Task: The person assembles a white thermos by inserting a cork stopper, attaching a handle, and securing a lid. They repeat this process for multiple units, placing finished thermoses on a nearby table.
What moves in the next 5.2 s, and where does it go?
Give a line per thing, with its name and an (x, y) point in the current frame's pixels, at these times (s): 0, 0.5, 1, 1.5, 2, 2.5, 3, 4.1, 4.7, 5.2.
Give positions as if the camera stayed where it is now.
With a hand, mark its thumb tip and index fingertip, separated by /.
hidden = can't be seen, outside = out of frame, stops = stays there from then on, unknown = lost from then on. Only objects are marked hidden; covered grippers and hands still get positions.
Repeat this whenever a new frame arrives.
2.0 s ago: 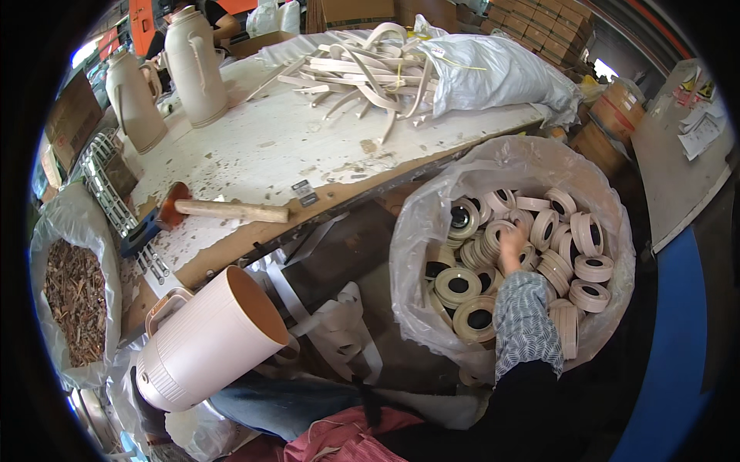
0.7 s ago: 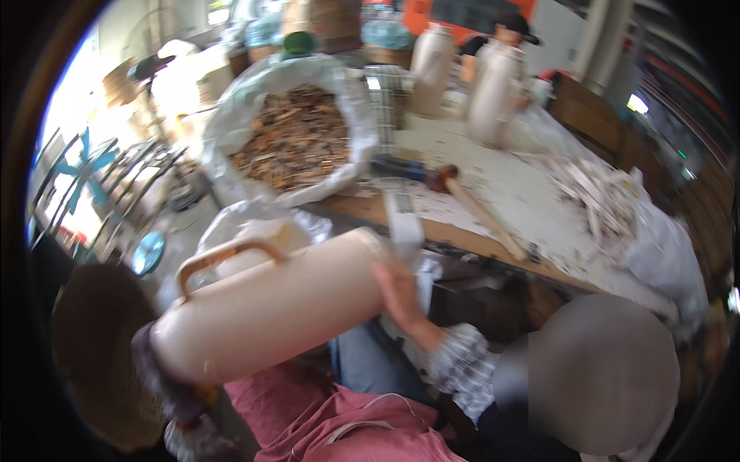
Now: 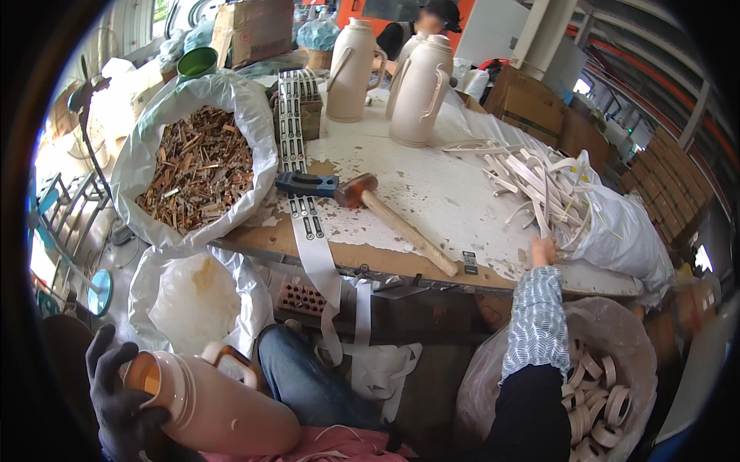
pale pink thermos shell: (214, 407) (254, 422) (272, 452) (326, 432) (237, 436) (476, 141) (387, 86) stops
round thermos base cap: (287, 430) hidden hidden hidden hidden (425, 234) (432, 154) hidden hidden hidden
U-shaped carry handle: (541, 208) (376, 196) (190, 311) (182, 347) (104, 400) (439, 120) hidden hidden hidden hidden
left hand: (174, 415)/(148, 391) (262, 461)/outside outside/(193, 437) (205, 429)/(212, 415) (159, 426)/(166, 423) (183, 408)/(181, 386) (290, 374)/(293, 314) (341, 379)/(353, 354) (325, 378)/(332, 356) (189, 461)/(182, 453)
right hand: (549, 236)/(562, 242) (396, 291)/(387, 282) (256, 392)/(250, 382) (272, 397)/(260, 386) (220, 403)/(190, 379) (524, 162)/(554, 148) (563, 254)/(581, 240) (590, 368)/(593, 362) (584, 371)/(589, 368) (316, 240)/(311, 232)

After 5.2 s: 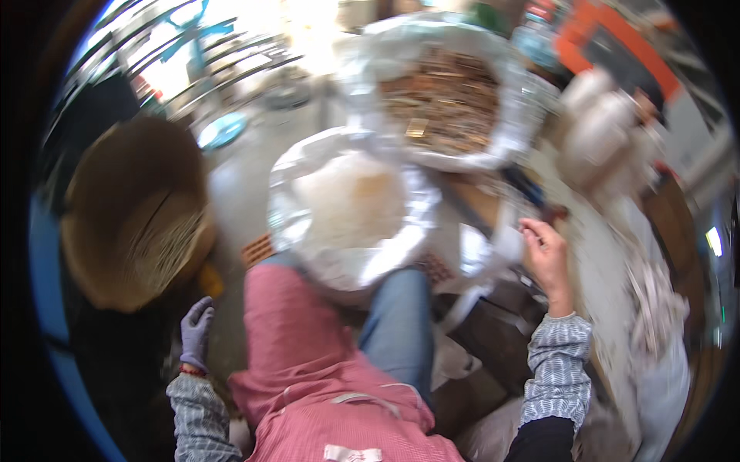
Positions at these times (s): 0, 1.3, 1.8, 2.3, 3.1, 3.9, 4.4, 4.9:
pale pink thermos shell: hidden (157, 356) (390, 270) (242, 320) (201, 265) (354, 265) (394, 265) (394, 268)
translucent sealing ring: hidden hidden hidden hidden hidden (431, 208) (448, 247) (418, 237)
left hand: (220, 314)/(218, 302) (184, 381)/(177, 383) (258, 358)/(257, 313) (137, 232)/(157, 161) (163, 292)/(152, 286) (352, 284)/(366, 244) (405, 289)/(429, 248) (404, 295)/(400, 268)
right hand: (533, 238)/(532, 229) (280, 319)/(274, 319) (408, 243)/(376, 235) (259, 304)/(247, 302) (359, 217)/(354, 205) (432, 198)/(424, 186) (449, 227)/(435, 213) (428, 262)/(423, 249)

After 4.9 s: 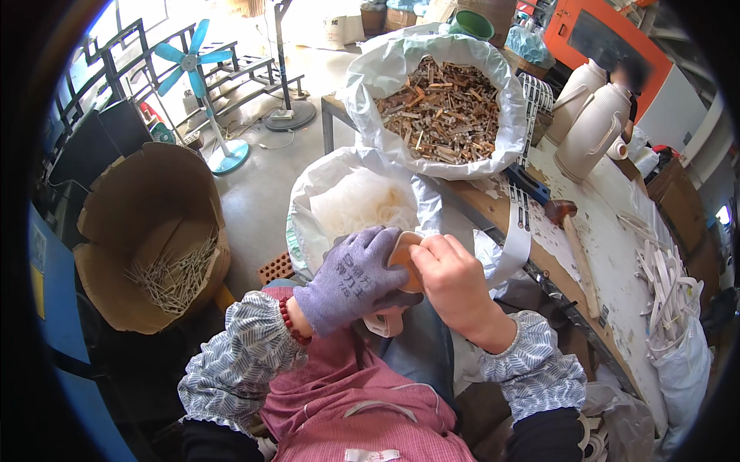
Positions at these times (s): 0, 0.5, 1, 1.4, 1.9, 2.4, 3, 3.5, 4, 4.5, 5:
pale pink thermos shell: (391, 277) (388, 299) (413, 282) (384, 234) (324, 322) (327, 326) (333, 325) (322, 334) (301, 393) (374, 376) (367, 381)
translucent sealing ring: (410, 245) (410, 277) (426, 275) (376, 189) hidden hidden hidden hidden hidden hidden hidden
black brand sticker: hidden hidden hidden (523, 220) (491, 229) (330, 310) (336, 304) (284, 321) hidden hidden hidden
copper handle insert: hidden hidden hidden hidden hidden hidden hidden hidden (420, 141) (394, 226) (352, 316)
left hand: (405, 302)/(397, 277) (393, 327)/(406, 308) (397, 287)/(402, 276) (373, 234)/(381, 213) (289, 249)/(282, 213) (314, 276)/(318, 251) (323, 308)/(324, 251) (316, 289)/(305, 259) (263, 340)/(263, 332) (353, 326)/(344, 299) (345, 329)/(348, 310)
right hand: (423, 267)/(417, 255) (417, 307)/(420, 302) (520, 207)/(516, 195) (522, 214)/(523, 207) (495, 234)/(499, 232) (340, 301)/(343, 302) (351, 301)/(358, 280) (319, 337)/(322, 280) (423, 148)/(425, 144) (406, 217)/(409, 217) (365, 317)/(363, 308)

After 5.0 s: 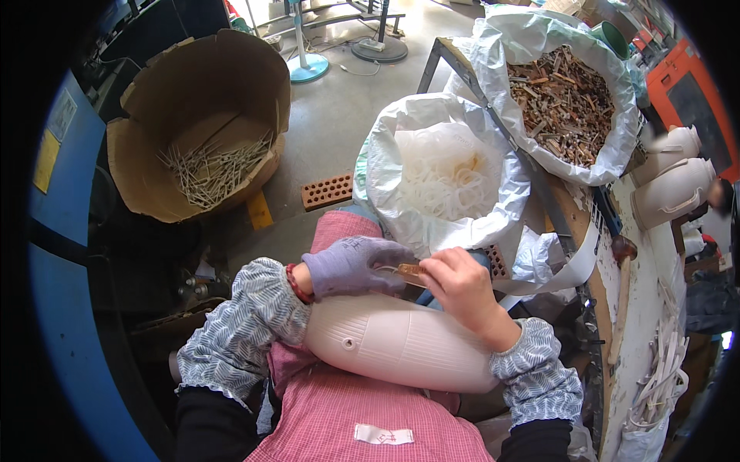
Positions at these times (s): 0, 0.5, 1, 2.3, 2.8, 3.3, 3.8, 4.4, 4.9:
pale pink thermos shell: (399, 344) (398, 341) (423, 324) (376, 303) (401, 310) (477, 349) (454, 287) (434, 230) (345, 251)
round thermos base cap: hidden hidden hidden hidden hidden hidden outside (576, 425) (502, 303)
copper handle insert: hidden hidden (526, 118) (368, 349) (449, 339) (510, 324) (474, 214) (416, 152) (302, 182)
left hand: (397, 282)/(405, 262) (394, 285)/(394, 276) (400, 314)/(406, 287) (350, 363)/(359, 329) (370, 347)/(388, 313) (428, 243)/(435, 236) (372, 183)/(385, 191) (309, 180)/(331, 188) (215, 236)/(238, 241)
right hand: (423, 277)/(426, 267) (420, 289)/(422, 282) (524, 119)/(526, 115) (382, 362)/(381, 352) (400, 362)/(404, 323) (518, 334)/(520, 322) outside (578, 437)/(601, 418) (540, 318)/(525, 277)

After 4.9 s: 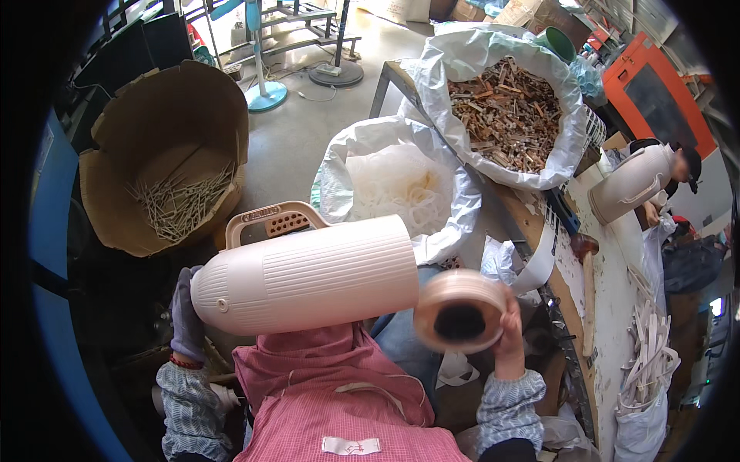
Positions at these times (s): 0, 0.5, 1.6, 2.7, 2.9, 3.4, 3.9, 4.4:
pale pink thermos shell: (306, 277) (343, 271) (430, 309) (520, 358) (478, 350) (371, 388) (396, 387) (440, 278)
round thermos base cap: (460, 312) (452, 262) (457, 373) hidden hidden hidden hidden hidden
U-shaped carry handle: hidden hidden (649, 348) (528, 195) (472, 199) (408, 234) (429, 234) (165, 340)
copper handle insert: (261, 214) (291, 212) (465, 280) hidden hidden hidden hidden hidden
left hand: (184, 269)/(206, 273) (233, 274)/(242, 269) (343, 247)/(362, 220) (414, 399)/(415, 400) (393, 408)/(395, 407) (359, 306)/(373, 299) (365, 302)/(375, 310) (323, 209)/(354, 208)
right hand: (499, 322)/(482, 285) (438, 298)/(458, 267) (627, 361)/(637, 370) (516, 298)/(506, 278) (453, 308)/(448, 289) (437, 333)/(430, 311) (442, 333)/(429, 322) (492, 242)/(503, 203)

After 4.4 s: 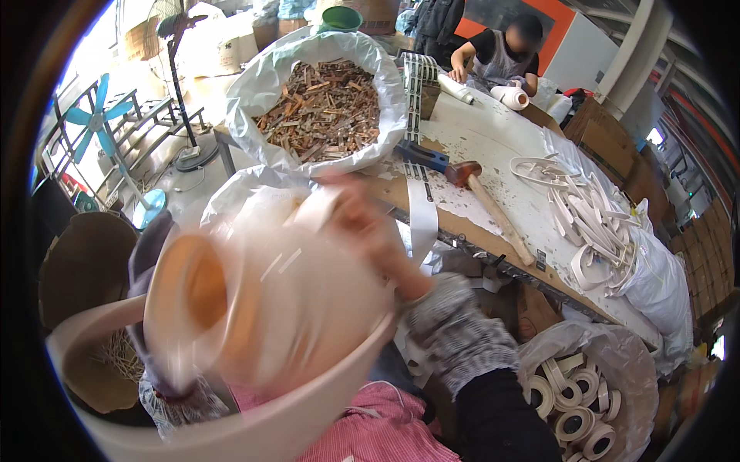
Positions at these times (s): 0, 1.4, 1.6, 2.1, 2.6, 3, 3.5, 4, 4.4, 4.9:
pale pink thermos shell: (272, 300) hidden (463, 86) stops
pale pink thermos shell: hidden outside outside outside (183, 419) (293, 328) (257, 343) (250, 357) (255, 357) (255, 361)
black brand sticker: hidden hidden hidden hidden (446, 186) (396, 225) (287, 314) (242, 347) (245, 343) (266, 405)
left hand: (170, 299)/(193, 285) outside outside outside outside/(189, 460) (245, 367)/(247, 352) (207, 308)/(197, 270) (210, 333)/(198, 302) (238, 353)/(203, 300) (124, 336)/(133, 303)
right hand: (335, 236)/(324, 198) (458, 168)/(459, 163) (465, 162)/(465, 157) (466, 161)/(462, 153) (449, 180)/(450, 179) (307, 300)/(306, 263) (293, 318)/(290, 307) (246, 333)/(247, 329) (249, 333)/(254, 325) (271, 305)/(265, 302)

